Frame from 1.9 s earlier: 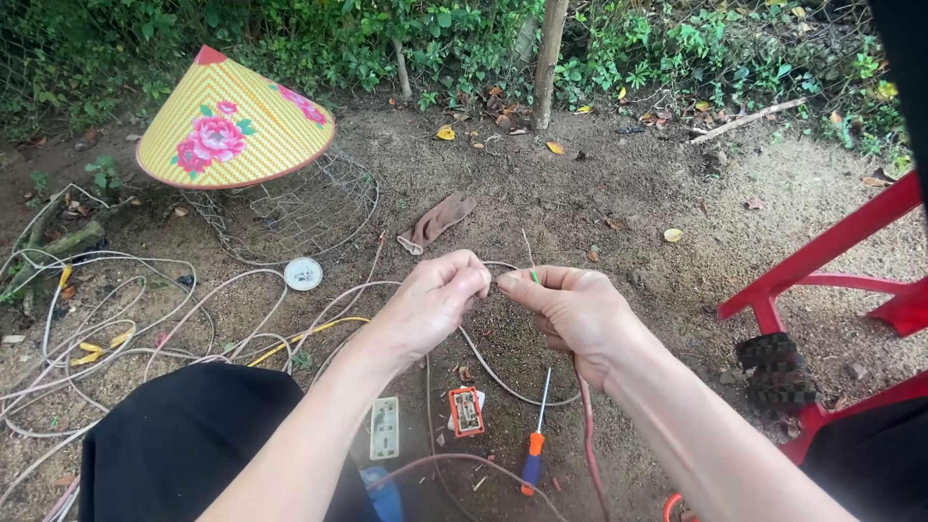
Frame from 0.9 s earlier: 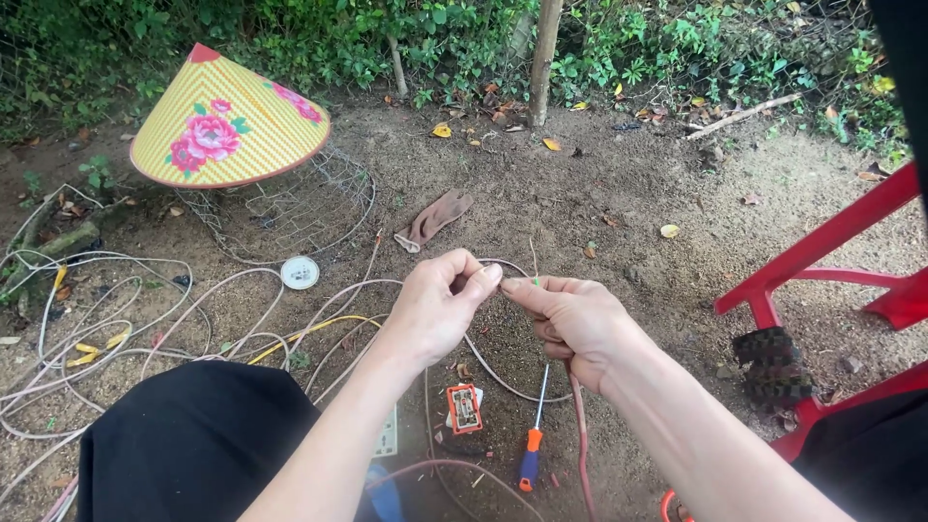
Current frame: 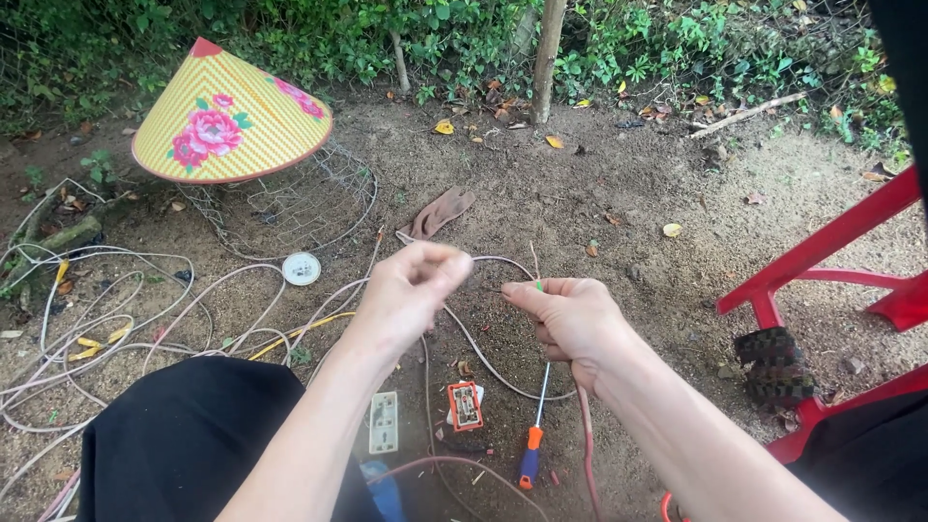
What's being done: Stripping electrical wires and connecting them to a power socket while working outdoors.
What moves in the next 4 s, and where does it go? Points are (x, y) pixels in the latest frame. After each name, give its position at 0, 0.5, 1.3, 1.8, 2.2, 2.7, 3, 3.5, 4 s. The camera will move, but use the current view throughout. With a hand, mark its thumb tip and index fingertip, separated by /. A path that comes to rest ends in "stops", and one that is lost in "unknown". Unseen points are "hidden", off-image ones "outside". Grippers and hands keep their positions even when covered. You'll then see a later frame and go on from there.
reddish-pink cable with stripped red and green wires: (583, 397) (576, 387) (568, 392) (565, 390) (568, 388) (575, 394) (571, 391) (577, 408) (573, 407)
left hand: (468, 254)/(463, 258) (468, 292)/(472, 307) (487, 261)/(493, 254) (489, 242)/(489, 254) (488, 249)/(489, 259) (487, 266)/(490, 272) (482, 260)/(477, 270) (433, 244)/(420, 261) (445, 251)/(427, 241)
right hand: (508, 292)/(516, 303) (513, 270)/(511, 290) (495, 283)/(490, 308) (494, 278)/(498, 300) (503, 279)/(507, 301) (500, 296)/(500, 320) (497, 288)/(491, 309) (506, 306)/(492, 330) (504, 304)/(491, 328)

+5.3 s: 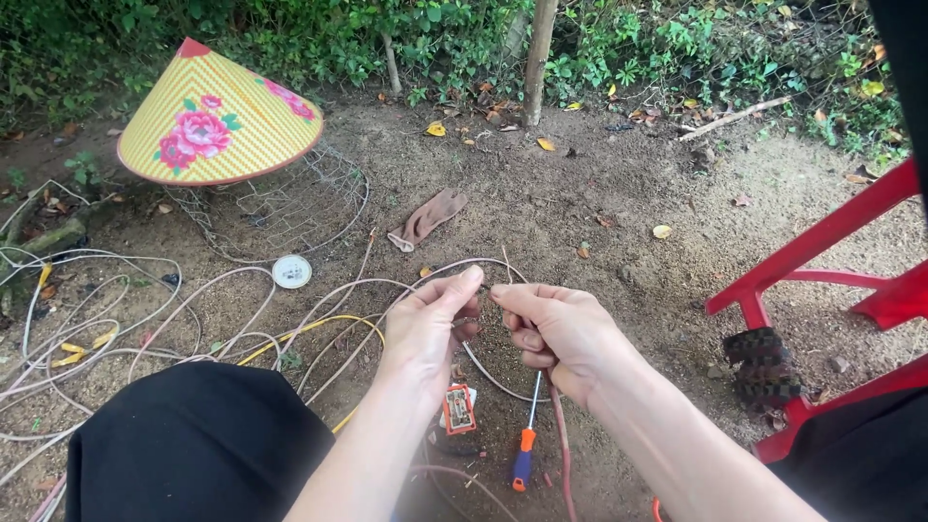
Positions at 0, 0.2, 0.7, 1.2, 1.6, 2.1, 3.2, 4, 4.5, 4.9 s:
reddish-pink cable with stripped red and green wires: (557, 400) (557, 400) (559, 404) (553, 404) (550, 405) (568, 408) (569, 401) (582, 414) (566, 420) (565, 413)
left hand: (477, 274)/(471, 282) (474, 260)/(470, 280) (385, 240)/(388, 259) (498, 280)/(493, 283) (478, 271)/(472, 288) (479, 264)/(469, 288) (472, 287)/(471, 310) (465, 269)/(472, 313) (466, 303)/(470, 324) (473, 296)/(480, 303)
right hand: (495, 285)/(502, 300) (493, 288)/(504, 305) (495, 292)/(509, 307) (500, 292)/(514, 300) (495, 288)/(510, 299) (496, 293)/(502, 300) (496, 292)/(510, 313) (502, 289)/(511, 292) (488, 309)/(496, 322) (498, 312)/(506, 325)

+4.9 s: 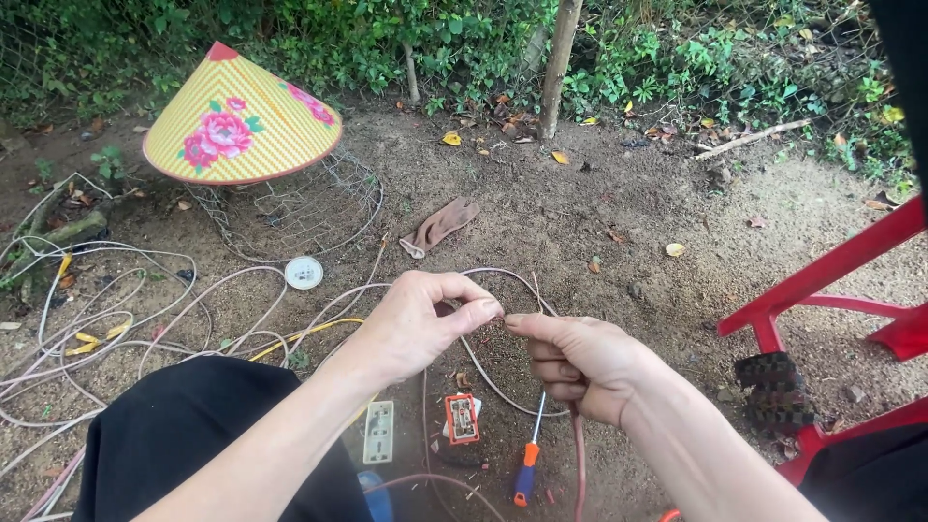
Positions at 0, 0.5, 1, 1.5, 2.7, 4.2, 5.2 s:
reddish-pink cable with stripped red and green wires: (579, 428) (564, 393) (595, 429) (591, 430) (589, 424) (583, 430) (585, 416)
left hand: (492, 307)/(497, 314) (477, 251)/(477, 269) (498, 308)/(488, 356) (469, 346)/(479, 368) (478, 291)/(480, 324) (502, 245)/(480, 299) (503, 270)/(499, 287)
right hand: (514, 323)/(522, 336) (506, 282)/(513, 294) (497, 329)/(509, 338) (501, 341)/(508, 354) (496, 311)/(510, 323) (497, 307)/(487, 346) (529, 291)/(520, 324)

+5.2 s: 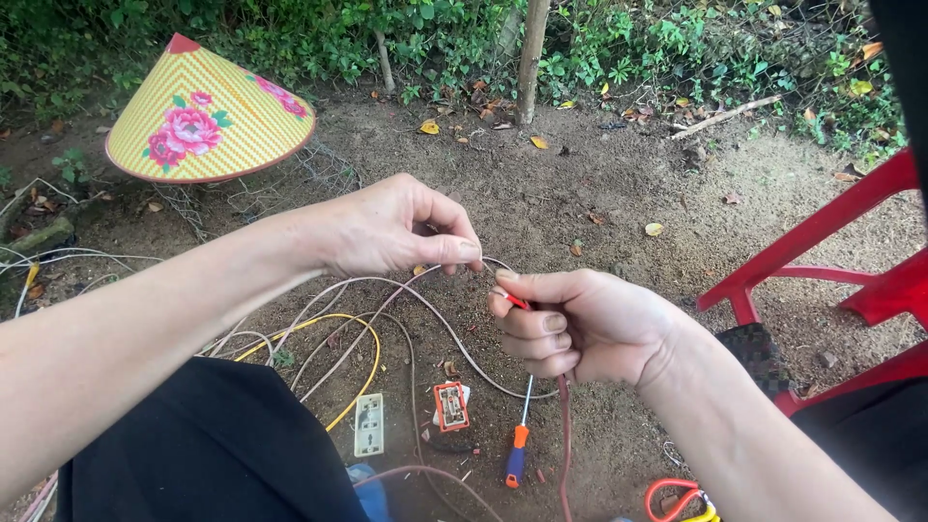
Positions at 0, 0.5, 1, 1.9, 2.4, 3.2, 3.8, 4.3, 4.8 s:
reddish-pink cable with stripped red and green wires: (563, 394) (573, 393) (587, 422) (555, 397) (523, 376) (453, 389) (446, 409) stops
left hand: (475, 253)/(472, 270) (460, 227)/(463, 260) (480, 260)/(454, 300) (460, 252)/(471, 281) (493, 273)/(508, 280) (482, 273)/(482, 274) (502, 274)/(492, 274) (486, 278)/(483, 295) (477, 280)/(482, 292)
right hand: (504, 273)/(495, 307) (502, 277)/(488, 309) (486, 307)/(475, 348) (507, 263)/(490, 287) (531, 239)/(487, 270) (497, 274)/(503, 260) (514, 269)/(516, 283) (519, 269)/(510, 247) (519, 269)/(518, 267)

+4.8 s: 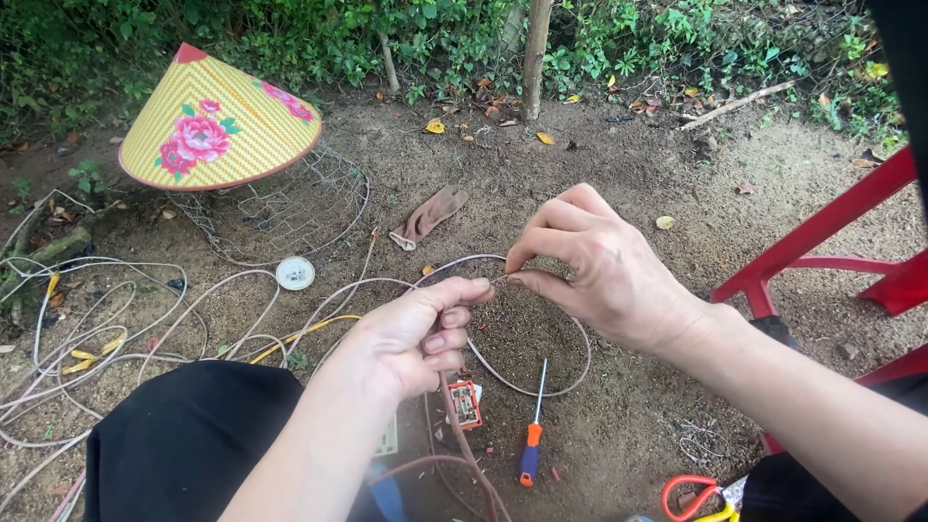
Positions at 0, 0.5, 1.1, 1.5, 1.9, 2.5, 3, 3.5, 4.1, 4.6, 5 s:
reddish-pink cable with stripped red and green wires: (450, 406) (412, 391) (432, 404) (440, 410) (444, 413) (416, 417) (531, 417) (610, 381) (509, 404) (499, 412) (499, 409)
orange socket housing: (464, 405) (464, 405) (464, 405) (464, 405) (464, 405) (464, 405) (464, 405) (464, 405) (464, 405) (277, 310) (266, 305)
left hand: (479, 283)/(485, 295) (463, 274)/(456, 282) (472, 293)/(473, 307) (510, 308)/(505, 322) (514, 295)/(516, 323) (467, 298)/(496, 325) (499, 301)/(511, 278) (337, 318)/(336, 313) (289, 334)/(280, 336) (249, 319)/(218, 337) (210, 314)/(191, 304)
right hand: (520, 271)/(519, 270) (563, 269)/(566, 285) (509, 294)/(509, 286) (531, 262)/(529, 259) (516, 280)/(513, 276) (559, 195)/(561, 206) (494, 332)/(492, 340) (621, 244)/(608, 238) (499, 329)/(483, 317) (486, 333)/(460, 331) (488, 333)/(462, 330)

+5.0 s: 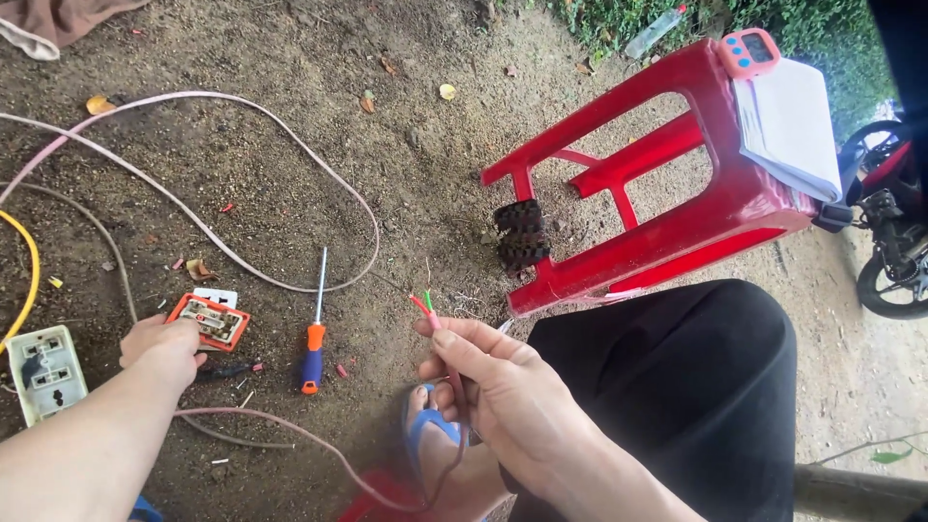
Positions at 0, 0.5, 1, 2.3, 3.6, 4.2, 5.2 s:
reddish-pink cable with stripped red and green wires: (461, 409) (460, 410) (556, 378) (641, 393) (632, 377) (613, 385) (628, 386)
orange socket housing: (209, 322) (249, 315) (400, 170) (446, 176) (481, 205) (486, 223) (484, 214)
left hand: (184, 333)/(165, 324) (254, 311)/(239, 316) (368, 159)/(368, 158) (422, 200)/(475, 216) (445, 213)/(487, 244) (455, 238)/(494, 266) (444, 237)/(485, 262)
right hand: (447, 335)/(423, 334) (445, 335)/(419, 333) (539, 281)/(530, 266) (566, 247)/(529, 234) (576, 234)/(546, 228) (559, 252)/(534, 239) (566, 249)/(539, 242)

